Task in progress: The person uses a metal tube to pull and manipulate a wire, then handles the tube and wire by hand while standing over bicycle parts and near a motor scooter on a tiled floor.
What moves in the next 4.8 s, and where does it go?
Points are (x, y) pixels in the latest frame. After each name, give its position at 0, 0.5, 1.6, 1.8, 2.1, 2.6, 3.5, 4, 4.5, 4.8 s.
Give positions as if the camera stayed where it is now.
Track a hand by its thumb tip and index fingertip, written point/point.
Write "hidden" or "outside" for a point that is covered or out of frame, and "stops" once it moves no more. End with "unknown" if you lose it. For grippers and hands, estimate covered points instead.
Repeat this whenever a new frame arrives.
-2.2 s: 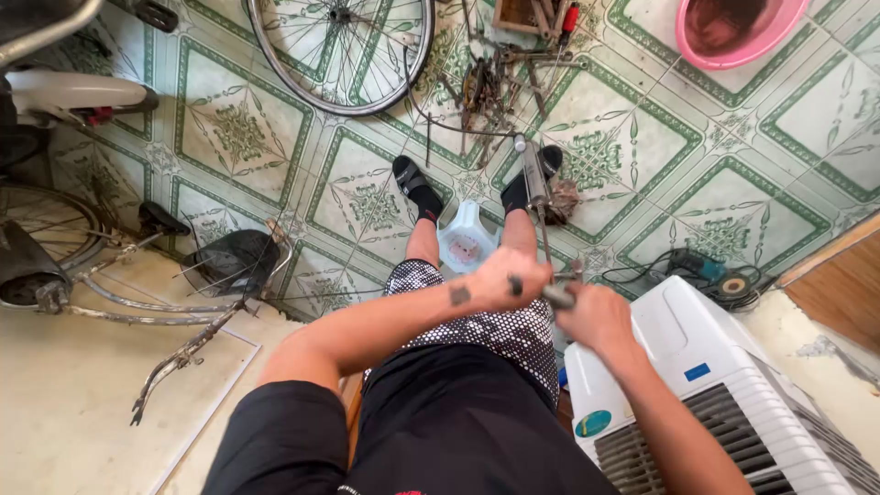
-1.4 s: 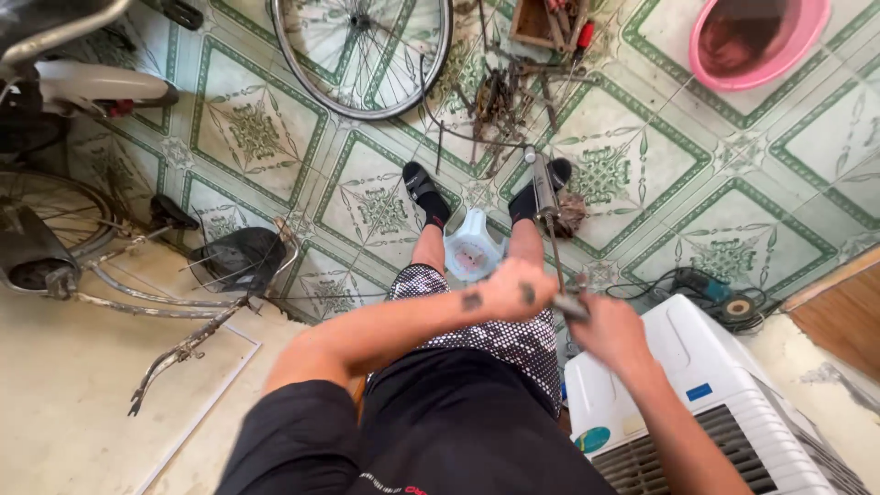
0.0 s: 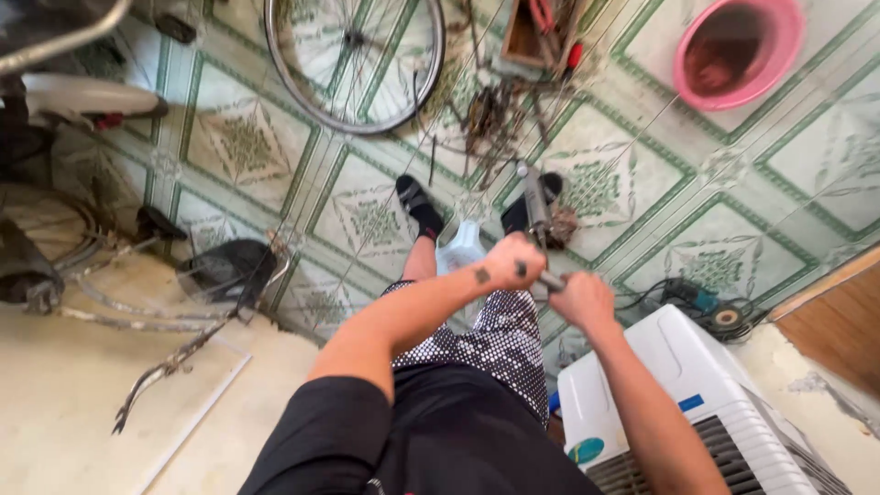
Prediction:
metal bicycle pump with tube handle: (551, 282) (546, 252) (550, 290) (572, 348) (533, 270) (555, 305) (551, 268) (553, 278) (547, 267) (577, 362)
left hand: (529, 275)/(524, 274) (527, 244)/(525, 243) (525, 285)/(525, 282) (546, 337)/(544, 331) (517, 262)/(512, 262) (527, 289)/(527, 286) (529, 260)/(529, 256) (536, 270)/(532, 267) (527, 259)/(524, 256) (547, 350)/(550, 346)
right hand: (557, 295)/(559, 284) (554, 266)/(558, 263) (555, 299)/(561, 297) (571, 356)/(582, 351) (541, 279)/(543, 273) (558, 314)/(563, 310) (558, 276)/(563, 272) (560, 288)/(561, 283) (552, 276)/(559, 276) (576, 369)/(585, 362)

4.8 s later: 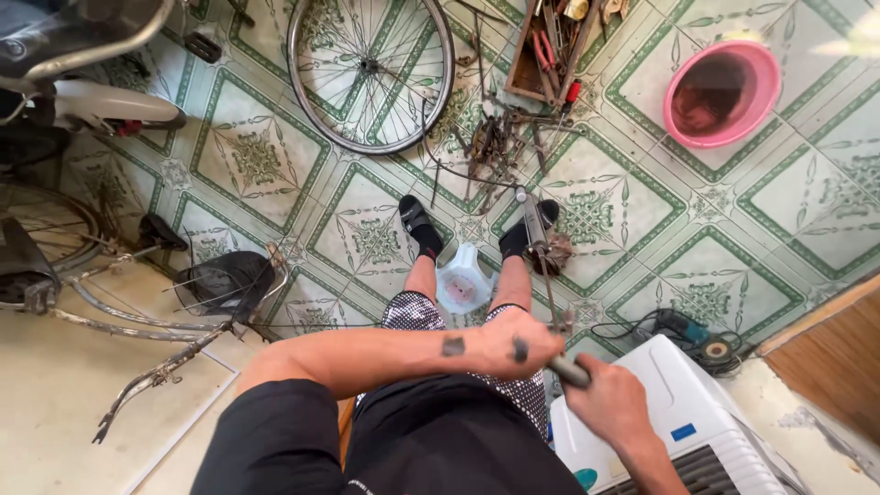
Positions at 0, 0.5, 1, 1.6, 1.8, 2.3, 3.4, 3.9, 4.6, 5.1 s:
metal bicycle pump with tube handle: (567, 370) (532, 263) (573, 361) (538, 269) (565, 318) (551, 284) (530, 273) (547, 339) (523, 263) (545, 337)
left hand: (537, 357)/(540, 353) (514, 257)/(510, 258) (548, 344)/(548, 340) (523, 260)/(518, 262) (539, 303)/(538, 303) (536, 271)/(531, 270) (514, 267)/(511, 265) (516, 330)/(517, 329) (506, 262)/(504, 262) (522, 325)/(523, 322)
right hand: (565, 377)/(575, 371) (539, 276)/(548, 276) (569, 367)/(579, 362) (542, 276)/(550, 278) (569, 327)/(577, 327) (557, 289)/(557, 282) (536, 282)/(540, 280) (547, 345)/(556, 339) (531, 274)/(538, 272) (542, 342)/(552, 338)

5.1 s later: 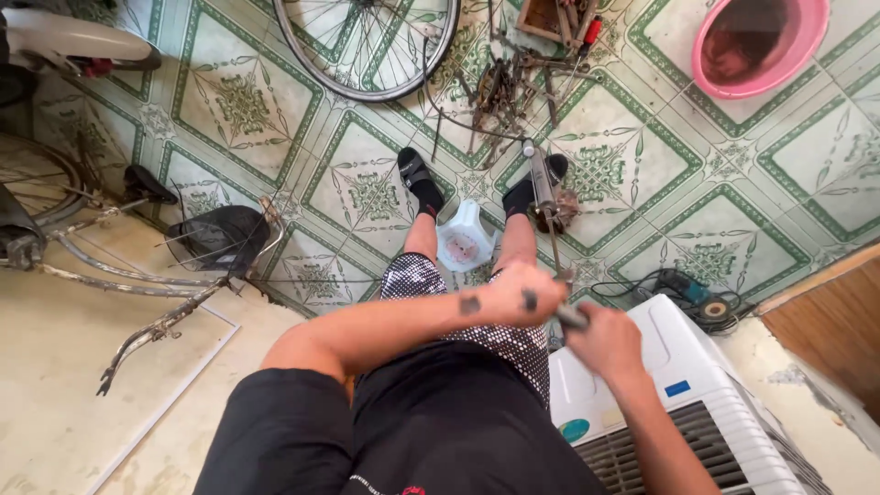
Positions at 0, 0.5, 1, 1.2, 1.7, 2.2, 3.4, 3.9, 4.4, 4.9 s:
metal bicycle pump with tube handle: (569, 316) (538, 227) (585, 327) (564, 274) (553, 264) (562, 284) (565, 240) (596, 277) (572, 269) (575, 262)
left hand: (545, 303)/(545, 300) (519, 224)/(516, 225) (557, 318)/(558, 314) (542, 270)/(540, 266) (534, 256)/(533, 254) (541, 275)/(534, 273) (545, 238)/(540, 238) (572, 277)/(572, 271) (559, 258)/(554, 257) (552, 257)/(552, 252)
right hand: (566, 322)/(577, 317) (540, 234)/(551, 236) (584, 334)/(589, 322) (568, 283)/(570, 275) (560, 280)/(565, 276) (565, 295)/(568, 292) (569, 251)/(578, 253) (593, 281)/(603, 273) unknown

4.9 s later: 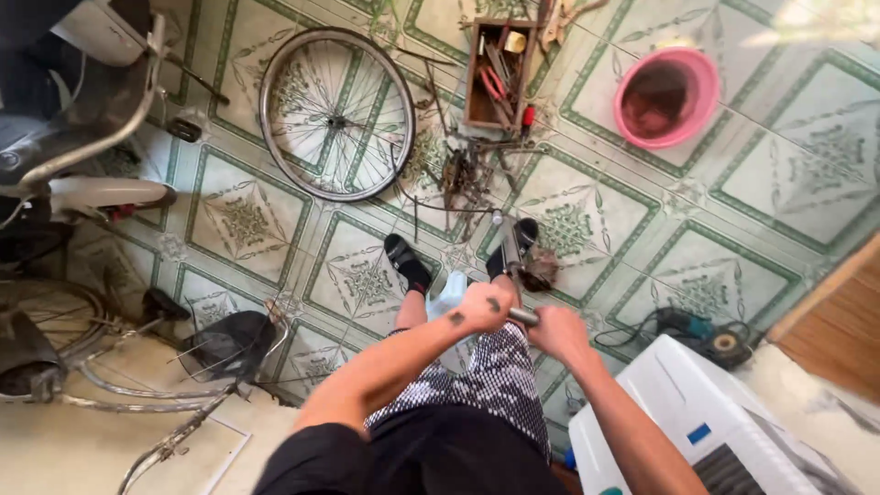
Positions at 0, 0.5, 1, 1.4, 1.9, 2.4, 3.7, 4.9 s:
metal bicycle pump with tube handle: (523, 315) (511, 305) (508, 308) (520, 329) (507, 280) (516, 334) (510, 293) (528, 297)
left hand: (502, 314)/(502, 310) (495, 300)/(491, 301) (488, 306)/(485, 306) (502, 320)/(503, 318) (492, 285)/(492, 284) (498, 332)/(496, 329) (496, 288)/(494, 289) (511, 292)/(510, 292)
right hand: (532, 333)/(540, 329) (517, 310)/(526, 310) (522, 320)/(529, 317) (523, 342)/(529, 331) (515, 296)/(522, 295) (518, 343)/(523, 331) (512, 298)/(523, 297) (535, 311)/(542, 304)

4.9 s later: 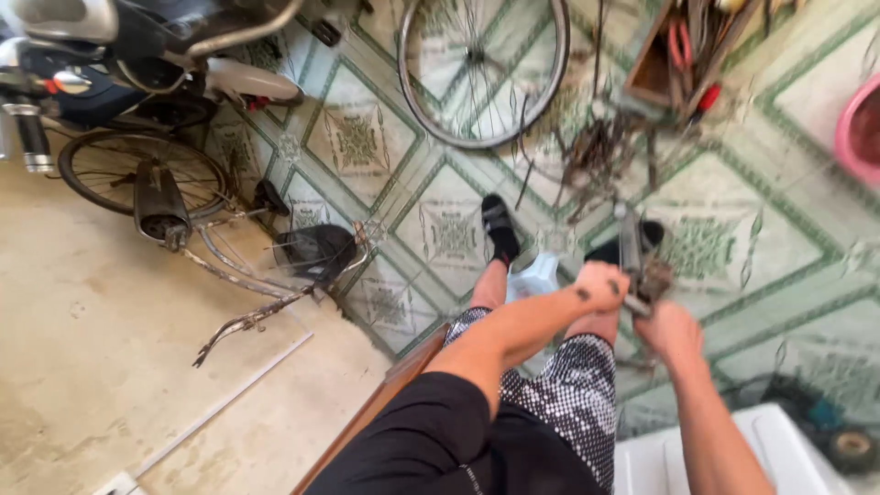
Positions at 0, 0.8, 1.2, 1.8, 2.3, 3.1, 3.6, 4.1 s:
metal bicycle pump with tube handle: (637, 305) (622, 300) (652, 407) (624, 309) (663, 411) (607, 360) (608, 315) (611, 360)
left hand: (618, 294)/(616, 293) (601, 296)/(597, 295) (618, 388)/(626, 387) (605, 300)/(600, 300) (624, 395)/(626, 393) (579, 346)/(581, 341) (584, 308)/(582, 305) (584, 341)/(589, 334)
right hand: (641, 322)/(651, 318) (625, 305)/(633, 307) (647, 411)/(662, 399) (629, 321)/(636, 318) (653, 410)/(667, 394) (606, 375)/(618, 373) (613, 329)/(617, 327) (612, 368)/(620, 366)

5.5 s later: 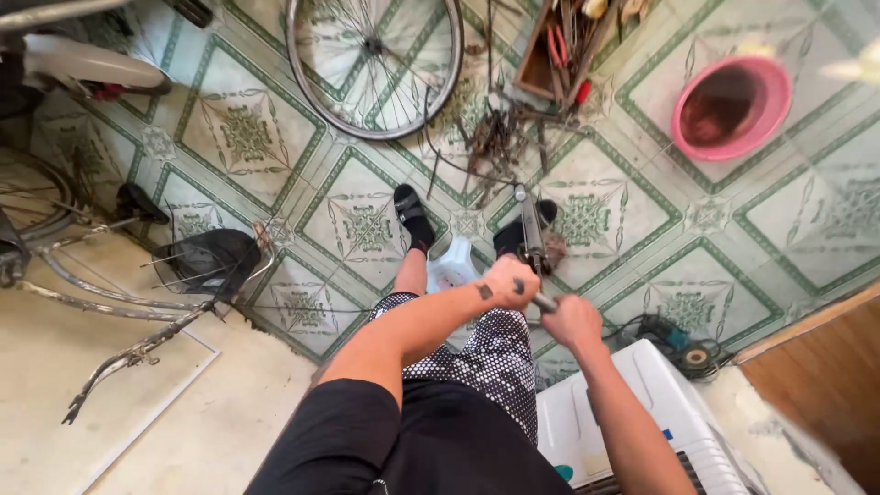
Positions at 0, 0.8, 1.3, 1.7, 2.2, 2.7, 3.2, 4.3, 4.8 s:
metal bicycle pump with tube handle: (545, 302) (565, 366) (535, 272) (574, 378) (540, 276) (596, 382) (551, 283) (543, 282) (576, 370)
left hand: (526, 297)/(524, 297) (538, 355)/(536, 349) (514, 267)/(512, 265) (539, 364)/(542, 359) (521, 271)/(517, 271) (555, 368)/(554, 365) (533, 277)/(530, 276) (525, 283)/(523, 282) (552, 362)/(553, 358)
right hand: (548, 313)/(553, 312) (565, 374)/(570, 367) (546, 282)/(549, 280) (566, 375)/(574, 372) (550, 286)/(554, 286) (591, 386)/(595, 379) (553, 286)/(565, 289) (550, 299)/(556, 298) (577, 377)/(579, 365)

